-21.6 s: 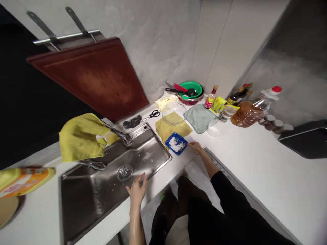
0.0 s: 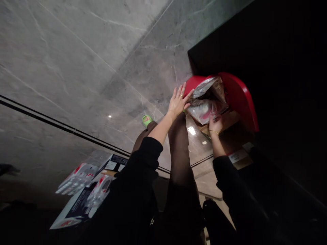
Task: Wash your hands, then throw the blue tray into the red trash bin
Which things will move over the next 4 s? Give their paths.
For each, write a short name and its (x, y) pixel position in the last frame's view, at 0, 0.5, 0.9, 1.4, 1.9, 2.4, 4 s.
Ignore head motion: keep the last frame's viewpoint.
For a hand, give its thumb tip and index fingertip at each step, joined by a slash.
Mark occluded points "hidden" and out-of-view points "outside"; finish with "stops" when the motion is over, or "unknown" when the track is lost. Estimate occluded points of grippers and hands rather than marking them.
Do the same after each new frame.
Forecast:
right hand: (211, 117)/(212, 117) (201, 125)/(199, 123) (199, 125)/(198, 124) (203, 127)/(203, 125) (206, 123)/(212, 119) (211, 117)/(210, 119) unknown

